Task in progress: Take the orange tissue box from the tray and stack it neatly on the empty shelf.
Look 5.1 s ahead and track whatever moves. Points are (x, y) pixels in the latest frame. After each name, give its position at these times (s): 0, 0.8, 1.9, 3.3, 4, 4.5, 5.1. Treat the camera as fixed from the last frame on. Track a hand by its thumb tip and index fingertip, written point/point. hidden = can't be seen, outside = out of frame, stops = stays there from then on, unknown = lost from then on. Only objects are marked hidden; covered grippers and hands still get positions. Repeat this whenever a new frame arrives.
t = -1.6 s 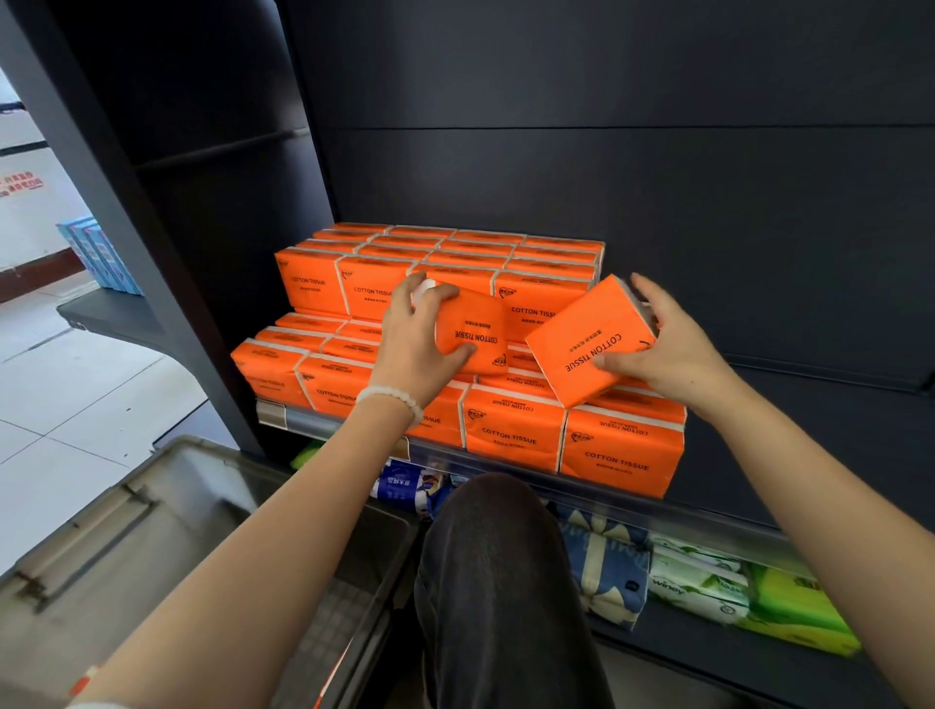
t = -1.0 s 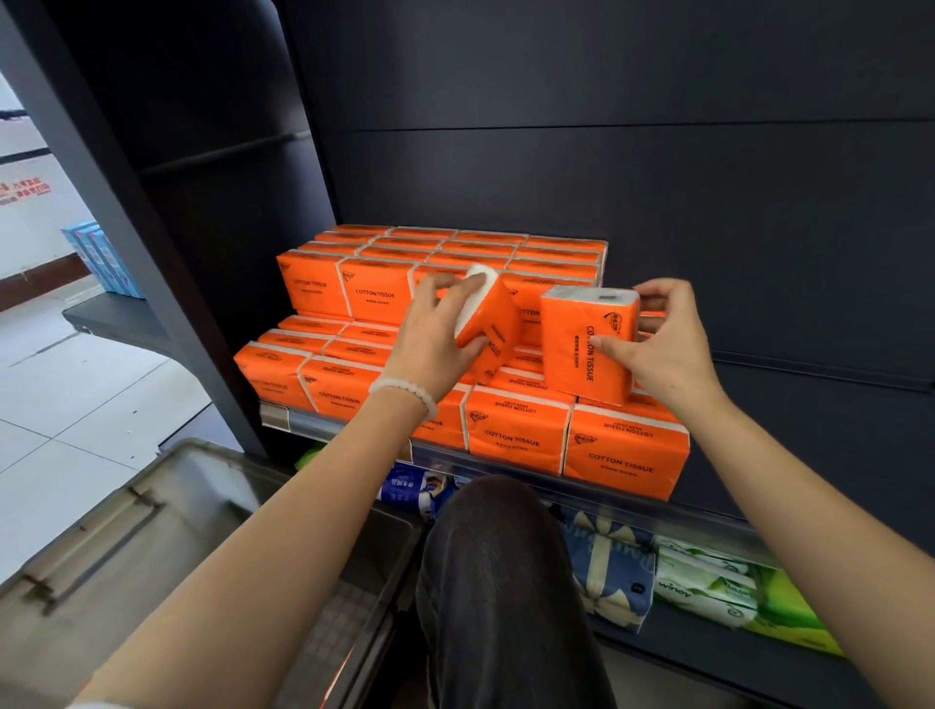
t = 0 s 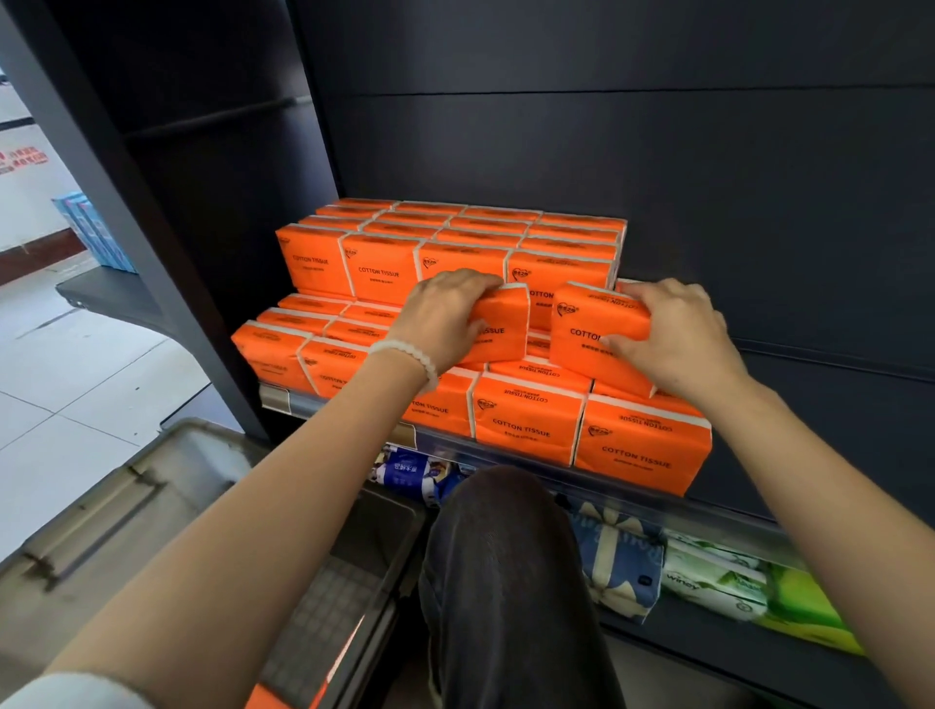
orange tissue pack: (491, 323) (314, 278) (294, 273) stops
orange tissue pack: (602, 336) (382, 278) (366, 279) stops
orange tissue pack: hidden hidden hidden (101, 661) (143, 631) (136, 569) (391, 356)
orange tissue pack: hidden hidden (148, 569) (195, 609) (241, 632) (226, 561) (503, 379)
left hand: (479, 320)/(497, 275) (288, 266)/(319, 237) (250, 366)/(258, 321) (152, 634)/(109, 645) (147, 625)/(113, 623) (138, 568)/(96, 563) (369, 330)/(355, 316)
right hand: (598, 334)/(622, 279) (383, 282)/(395, 241) (303, 340)/(311, 329) (212, 619)/(206, 571) (252, 631)/(259, 602) (237, 553)/(247, 521) (511, 360)/(518, 317)

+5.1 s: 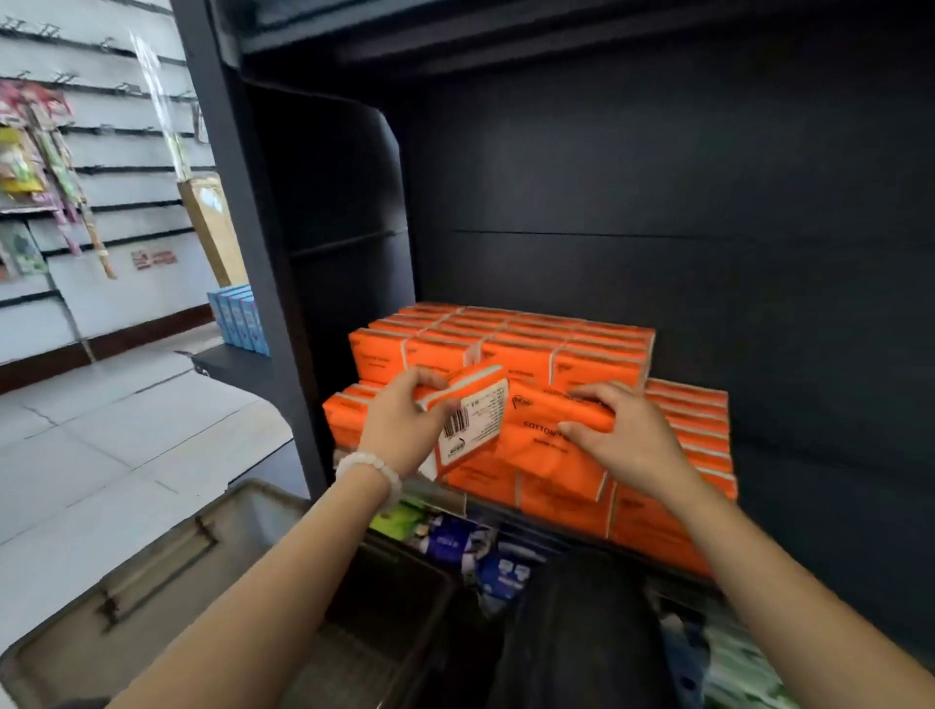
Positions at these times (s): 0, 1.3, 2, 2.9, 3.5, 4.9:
orange tissue pack: (467, 418) (549, 418) (544, 370) (523, 385) (512, 387) hidden
orange tissue pack: (555, 437) (656, 426) (660, 428) (602, 377) (580, 388) hidden
left hand: (453, 397)/(444, 386) (556, 434)/(502, 373) (562, 363)/(519, 297) (533, 375)/(556, 351) (532, 385)/(537, 347) (262, 707)/outside
right hand: (560, 429)/(565, 397) (655, 420)/(665, 387) (658, 434)/(677, 391) (605, 385)/(619, 352) (590, 394)/(598, 368) (308, 671)/(329, 640)

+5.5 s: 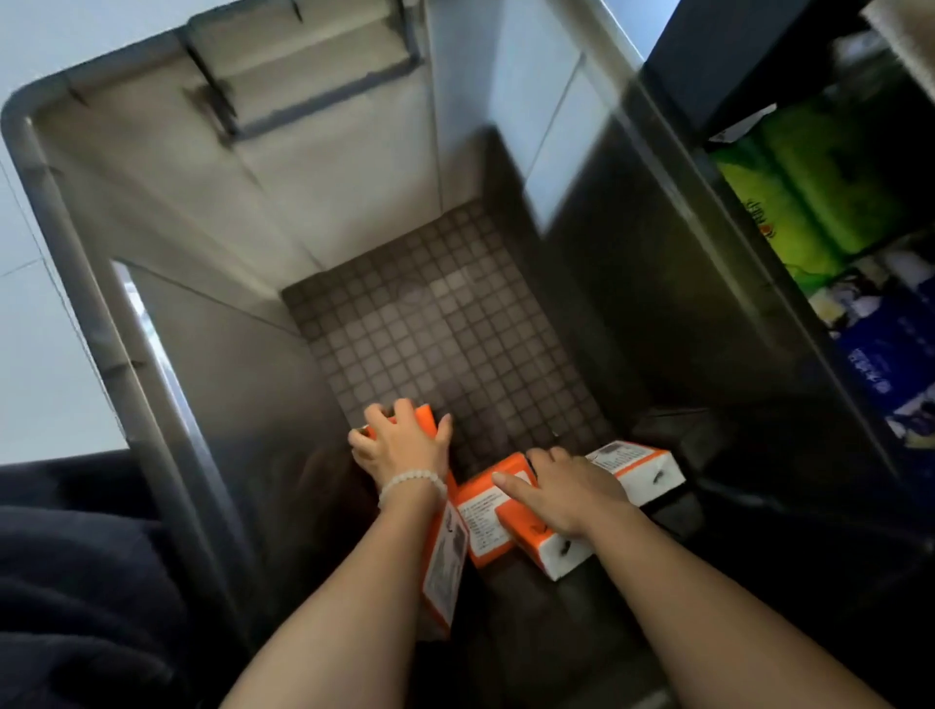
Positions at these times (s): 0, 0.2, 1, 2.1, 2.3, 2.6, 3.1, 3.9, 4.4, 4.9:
orange tissue pack: (419, 439) (422, 447) (441, 467) outside hidden hidden hidden hidden hidden hidden
orange tissue pack: (546, 535) (546, 547) (550, 575) outside hidden hidden hidden hidden hidden hidden
left hand: (444, 414)/(408, 412) (444, 422)/(409, 417) (464, 427)/(425, 417) (632, 494)/(487, 454) unknown
right hand: (495, 472)/(529, 449) (495, 488)/(526, 468) (485, 516)/(523, 508) (785, 675)/(809, 485) unknown

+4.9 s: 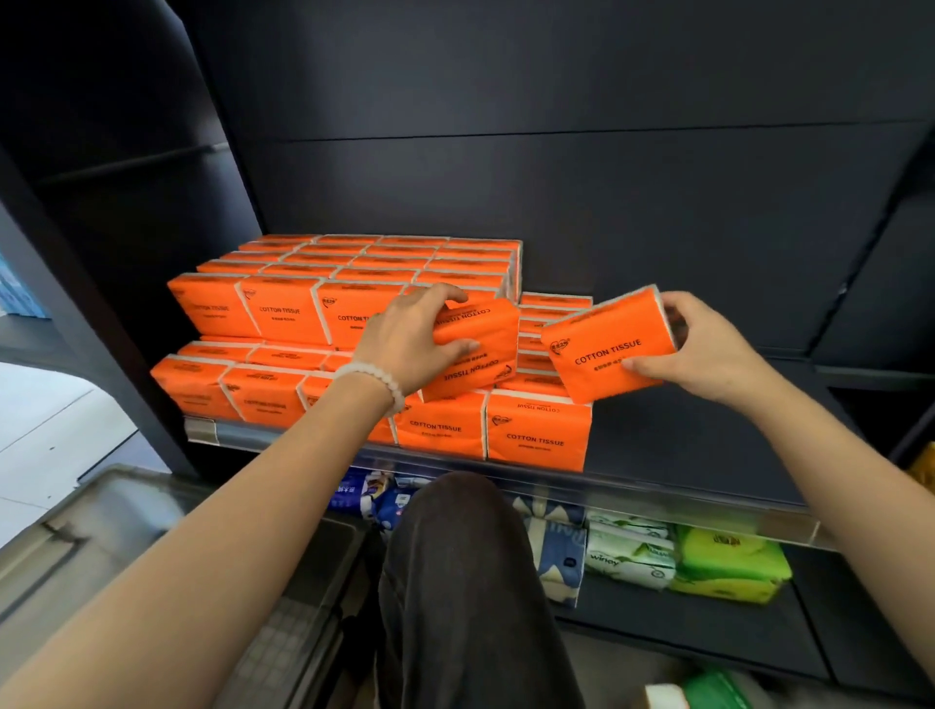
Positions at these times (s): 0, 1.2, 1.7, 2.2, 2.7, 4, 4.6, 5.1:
orange tissue pack: (470, 348) (412, 345) (431, 331) (405, 355) (490, 350) (561, 283) stops
orange tissue pack: (609, 345) (537, 343) (548, 347) (555, 354) (588, 319) (577, 251) (576, 248) (574, 244)
left hand: (477, 340)/(464, 292) (403, 350)/(391, 288) (443, 313)/(451, 256) (393, 352)/(390, 306) (475, 345)/(476, 304) (552, 263)/(561, 236) (539, 285)/(560, 236) (545, 276)/(551, 235)
right hand: (623, 363)/(639, 303) (542, 342)/(564, 298) (557, 348)/(566, 295) (563, 357)/(566, 309) (609, 312)/(617, 276) (601, 252)/(596, 241) (590, 262)/(589, 240) (585, 244)/(586, 223)

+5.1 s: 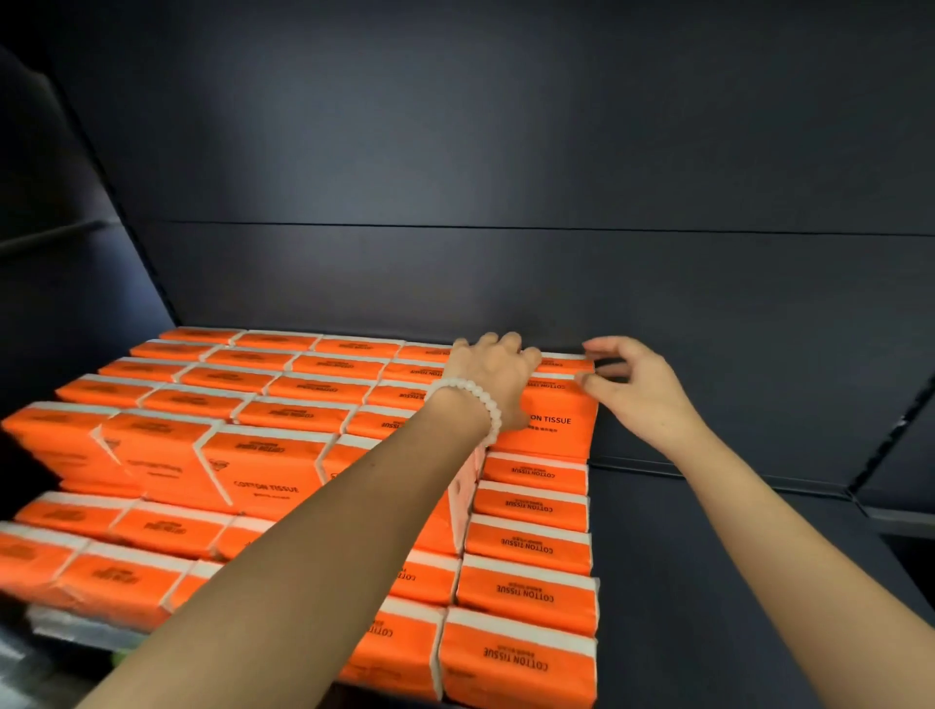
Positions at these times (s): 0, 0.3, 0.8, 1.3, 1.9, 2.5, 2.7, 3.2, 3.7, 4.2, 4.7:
orange tissue pack: (562, 364) (541, 366) stops
orange tissue pack: hidden hidden outside outside outside outside outside outside outside outside (355, 705)
orange tissue pack: hidden hidden outside outside outside outside outside outside outside (436, 666) (536, 611)
left hand: (525, 406)/(532, 348) (448, 425)/(442, 377) outside outside outside outside outside outside outside (245, 616)/(230, 537) (433, 562)/(403, 483)
right hand: (577, 371)/(579, 341) (500, 415)/(494, 380) outside/(98, 692) outside outside outside outside outside outside (420, 683)/(452, 539) (520, 643)/(532, 524)

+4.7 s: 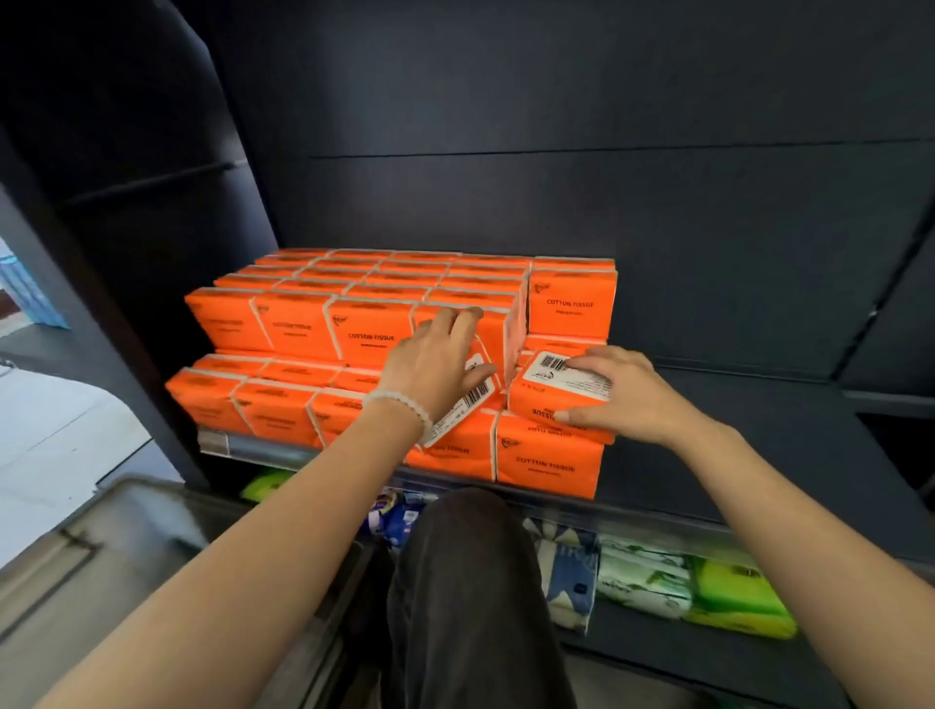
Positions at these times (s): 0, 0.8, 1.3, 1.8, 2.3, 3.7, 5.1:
orange tissue pack: (459, 395) (445, 387) (438, 369) (425, 377) (423, 358) (431, 403) (474, 376)
orange tissue pack: (564, 395) (566, 392) (564, 358) (560, 368) (584, 322) (567, 360) (585, 350)
left hand: (495, 363)/(474, 317) (453, 373)/(418, 324) (450, 359)/(421, 313) (434, 384)/(416, 332) (423, 382)/(388, 323) (444, 399)/(424, 376) (467, 373)/(465, 333)
right hand: (553, 417)/(562, 358) (591, 442)/(585, 362) (596, 347)/(603, 319) (573, 395)/(595, 353) (612, 334)/(637, 306) (571, 388)/(590, 354) (611, 356)/(626, 325)

